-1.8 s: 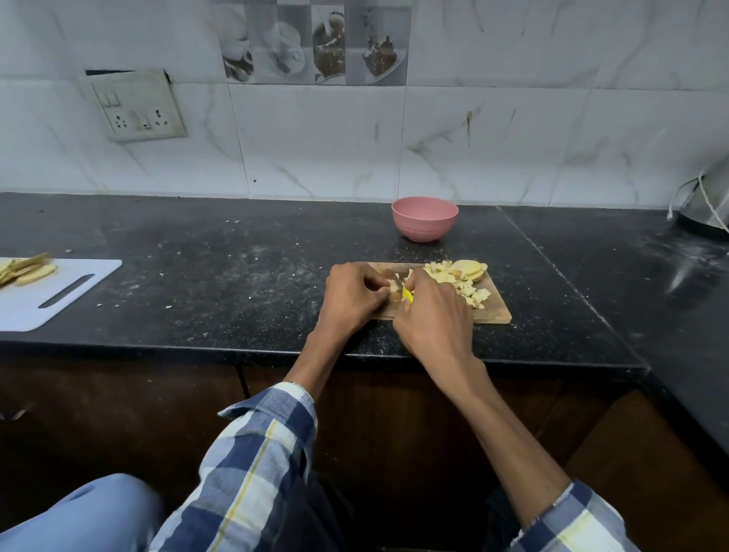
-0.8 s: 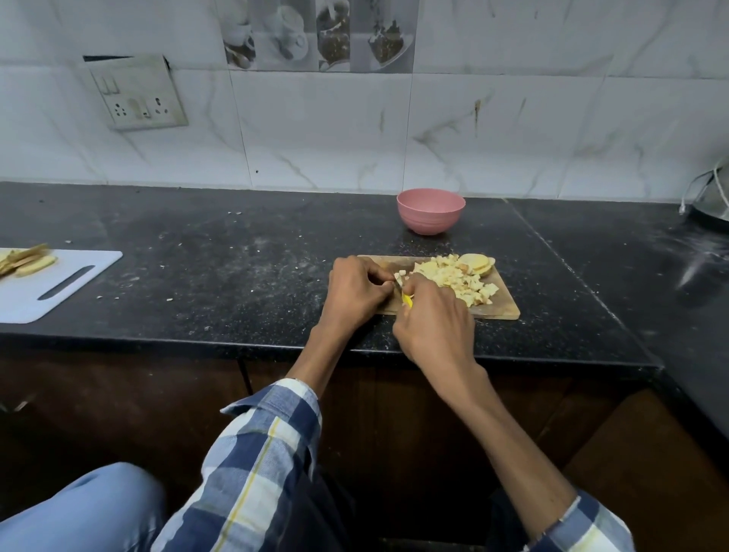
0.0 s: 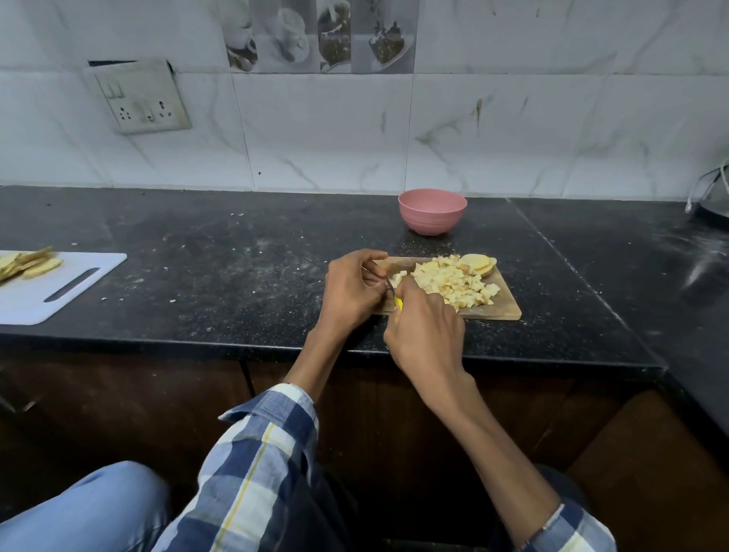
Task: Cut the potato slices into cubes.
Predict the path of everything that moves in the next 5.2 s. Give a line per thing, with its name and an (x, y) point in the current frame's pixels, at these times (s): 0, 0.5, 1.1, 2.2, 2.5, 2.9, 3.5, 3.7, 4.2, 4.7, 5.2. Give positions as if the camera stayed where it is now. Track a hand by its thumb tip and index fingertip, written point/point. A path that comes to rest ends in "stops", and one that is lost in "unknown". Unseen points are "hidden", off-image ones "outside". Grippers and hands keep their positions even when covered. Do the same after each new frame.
yellow-handled knife: (398, 300) (413, 300) (398, 298) (422, 306) (414, 306) (423, 302) (420, 303) (427, 285) (494, 236) (520, 212) (499, 222)
left hand: (376, 287)/(384, 260) (370, 274)/(377, 264) (375, 287)/(383, 272) (380, 261)/(395, 255) (403, 243)/(411, 248) (399, 241)/(411, 247) (402, 270)/(412, 252) (402, 279)/(418, 252) (400, 278)/(420, 256) (422, 244)/(432, 251) (433, 272)/(434, 261)
right hand: (396, 309)/(400, 284) (411, 309)/(416, 290) (396, 304)/(399, 291) (422, 314)/(426, 299) (416, 315)/(419, 297) (423, 308)/(428, 297) (421, 307)/(424, 290) (438, 291)/(441, 282) (507, 243)/(508, 243) (524, 230)/(522, 229) (502, 233)/(500, 237)

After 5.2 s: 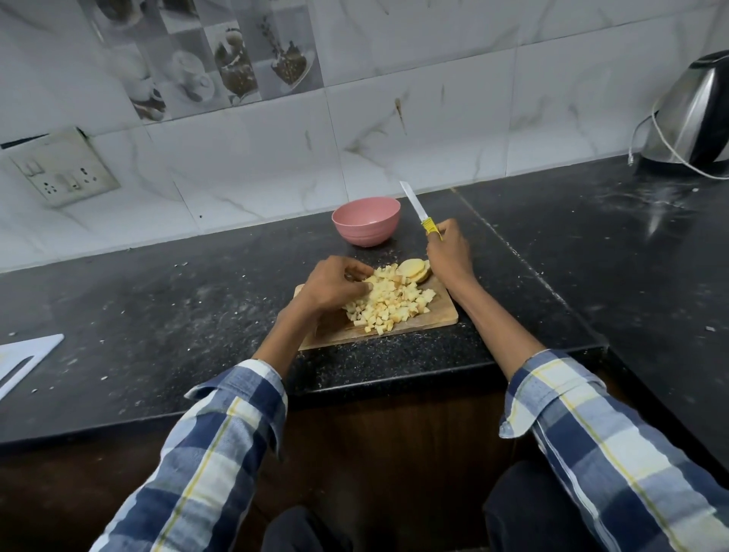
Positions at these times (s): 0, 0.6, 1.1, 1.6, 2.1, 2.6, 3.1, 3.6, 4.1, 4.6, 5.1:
yellow-handled knife: (427, 222) (427, 225) (430, 223) (429, 225) (428, 226) (411, 221) (390, 228) (399, 252) (395, 262) (397, 260) (391, 257)
round potato slice: (411, 267) (411, 267) (411, 267) (415, 268) (412, 247) (321, 293) (321, 298) stops
left hand: (369, 288)/(370, 275) (357, 264)/(364, 263) (397, 242)/(396, 252) (415, 265)/(411, 257) (413, 243)/(413, 230) (326, 271)/(330, 272) (329, 259)/(325, 250) (330, 236)/(338, 241) (343, 240)/(368, 253) (352, 236)/(382, 247) (324, 232)/(364, 241)
right hand: (433, 232)/(432, 236) (432, 234)/(430, 237) (435, 234)/(431, 237) (435, 235)/(431, 237) (435, 236)/(431, 239) (423, 231)/(419, 234) (404, 226)/(394, 227) (407, 244)/(397, 247) (397, 257)/(389, 262) (401, 254)/(392, 256) (398, 253)/(390, 252)

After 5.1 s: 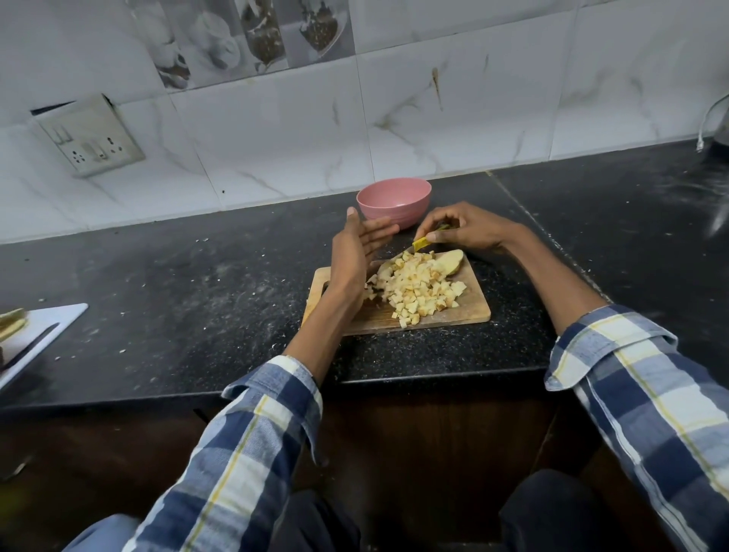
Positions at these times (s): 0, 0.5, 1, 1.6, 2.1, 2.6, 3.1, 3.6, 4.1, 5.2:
yellow-handled knife: (419, 244) (415, 236) (429, 238) (427, 235) (437, 187) (414, 220) (372, 305) (380, 306) (363, 293) (366, 302)
left hand: (348, 213)/(391, 225) (342, 192)/(398, 200) (352, 185)/(405, 191) (353, 186)/(397, 193) (338, 224)/(371, 229) (337, 230)/(351, 220) (349, 300)/(342, 265) (362, 299)/(357, 272) (357, 298)/(358, 284) (353, 302)/(351, 284)
right hand: (427, 240)/(418, 239) (423, 230)/(415, 229) (436, 231)/(428, 229) (433, 229)/(425, 226) (448, 191)/(440, 187) (433, 223)/(429, 225) (377, 308)/(388, 300) (386, 316)/(400, 296) (360, 296)/(371, 279) (366, 307)/(370, 291)

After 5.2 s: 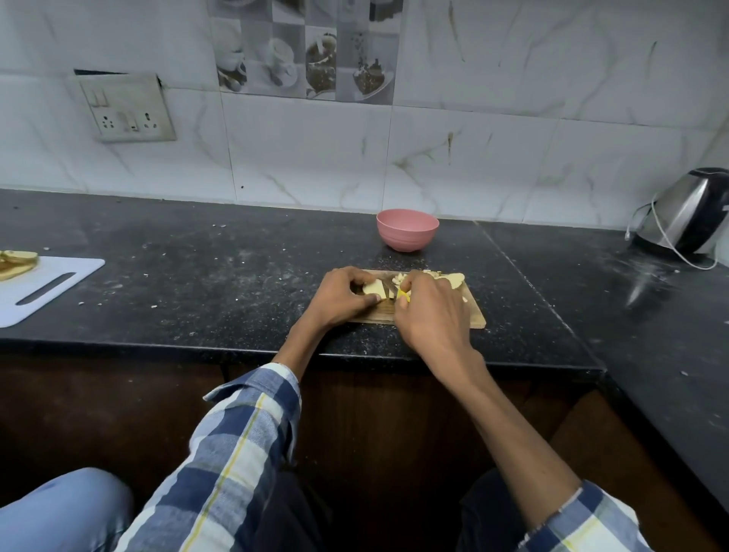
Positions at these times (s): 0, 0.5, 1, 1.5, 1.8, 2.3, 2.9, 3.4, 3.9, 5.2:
yellow-handled knife: (402, 294) hidden hidden hidden hidden (403, 286) (376, 282) (387, 287) (369, 285) (433, 284)
left hand: (374, 299)/(374, 284) (375, 300)/(377, 289) (375, 300)/(377, 283) (373, 299)/(375, 282) (371, 298)/(371, 282) (367, 298)/(369, 282) (362, 299)/(370, 286) (363, 295)/(366, 284) (359, 297)/(365, 289) (394, 293)/(395, 280)
right hand: (404, 297)/(406, 286) (380, 293)/(388, 275) (387, 300)/(398, 279) (395, 306)/(400, 284) (402, 312)/(409, 294) (403, 290)/(405, 280) (379, 292)/(390, 275) (392, 292)/(393, 282) (372, 295)/(386, 276) (439, 288)/(442, 277)

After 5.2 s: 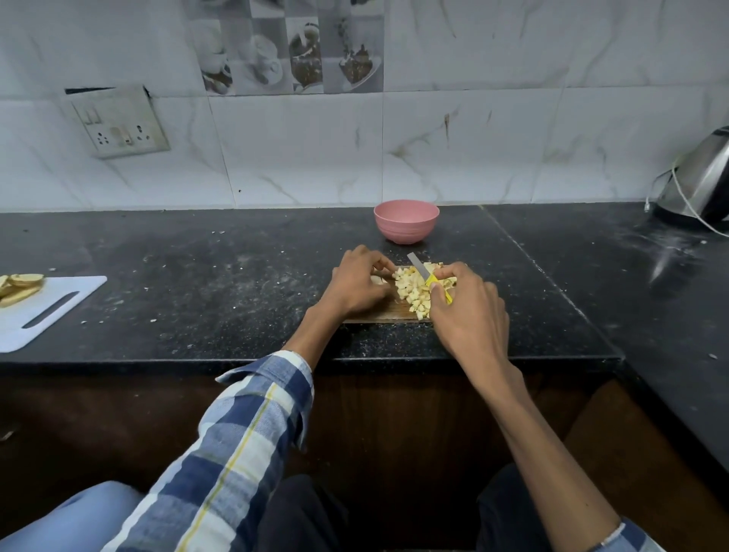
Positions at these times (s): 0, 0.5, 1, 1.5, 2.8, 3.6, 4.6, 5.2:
yellow-handled knife: (429, 279) (427, 289) (411, 296) (402, 292) (398, 282) (405, 285) (389, 275) (400, 298)
left hand: (392, 289)/(394, 276) (354, 289)/(390, 287) (380, 293)/(362, 283) (373, 296)/(374, 275) (385, 290)/(382, 280) (381, 292)/(374, 280) stops
right hand: (436, 283)/(438, 271) (433, 292)/(435, 280) (416, 297)/(418, 288) (406, 293)/(409, 284) (399, 286)/(402, 276) (410, 284)/(408, 276) (392, 279)/(394, 270) (403, 302)/(404, 283)

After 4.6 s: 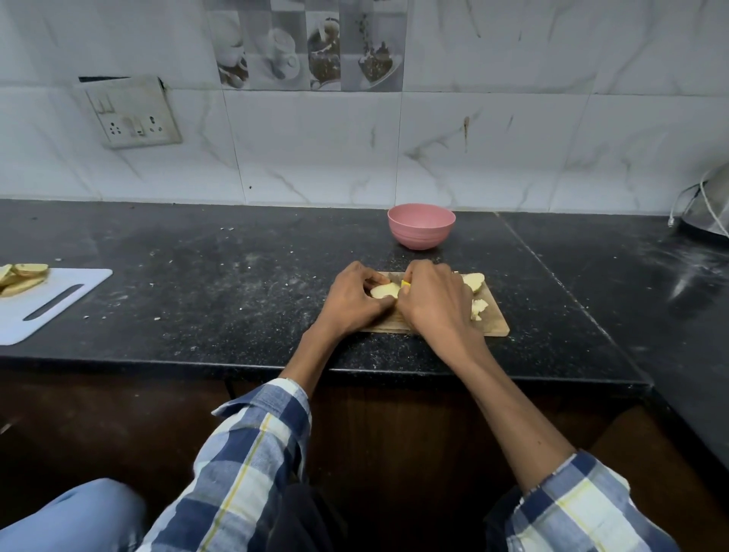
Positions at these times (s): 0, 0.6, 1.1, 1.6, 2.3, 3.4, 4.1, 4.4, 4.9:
yellow-handled knife: (404, 283) (416, 309) (403, 289) (411, 302) (402, 294) (397, 291) (411, 312) (393, 298) (401, 310)
left hand: (392, 297)/(384, 286) (391, 297)/(384, 284) (385, 301)/(381, 282) (385, 299)/(373, 273) (381, 302)/(377, 271) (379, 302)/(375, 276) (376, 300)/(374, 277) stops
right hand: (407, 288)/(409, 278) (418, 314)/(420, 293) (404, 291)/(407, 281) (416, 306)/(417, 290) (408, 299)/(407, 287) (397, 293)/(401, 282) (413, 310)/(414, 299) (397, 299)/(399, 288) (406, 312)/(410, 294)

